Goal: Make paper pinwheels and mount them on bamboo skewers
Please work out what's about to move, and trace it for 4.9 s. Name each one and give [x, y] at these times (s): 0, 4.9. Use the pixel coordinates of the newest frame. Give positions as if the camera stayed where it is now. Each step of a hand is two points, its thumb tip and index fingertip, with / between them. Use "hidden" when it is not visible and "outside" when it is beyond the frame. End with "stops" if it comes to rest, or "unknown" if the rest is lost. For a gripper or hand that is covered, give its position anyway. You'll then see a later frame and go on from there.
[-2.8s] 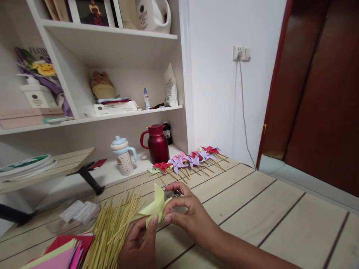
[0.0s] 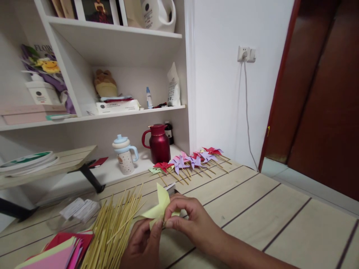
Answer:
yellow paper pinwheel: [160, 210] [172, 232]
right hand: [162, 223]/[164, 226] [168, 219]/[171, 232]

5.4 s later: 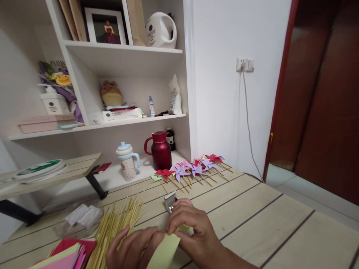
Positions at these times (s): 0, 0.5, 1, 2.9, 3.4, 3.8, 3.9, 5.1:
yellow paper pinwheel: [168, 244] [168, 231] [169, 213] [177, 205] [178, 202] stops
right hand: [166, 229]/[169, 239] [167, 229]/[170, 227] [170, 218]/[172, 211] [176, 211]/[176, 201] [178, 209]/[178, 200] stops

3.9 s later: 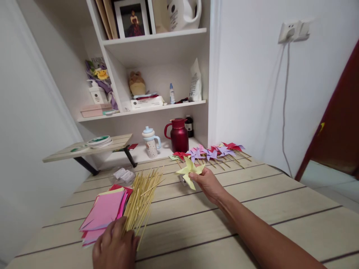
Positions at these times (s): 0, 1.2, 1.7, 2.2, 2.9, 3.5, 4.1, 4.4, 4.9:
bamboo skewer: [144, 228] [155, 220] [155, 220] [155, 220] [166, 216] [168, 219] [169, 211] [167, 209] [161, 204]

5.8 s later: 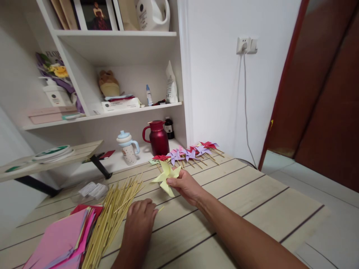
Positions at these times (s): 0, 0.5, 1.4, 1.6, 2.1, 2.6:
bamboo skewer: [146, 220] [144, 222] [147, 212] [148, 214] [144, 219] [130, 209]
left hand: [154, 209]/[155, 207] [142, 219]/[148, 223] [148, 210]/[151, 214] [148, 212]/[150, 201] [145, 199]/[149, 197] [133, 192]/[141, 195]

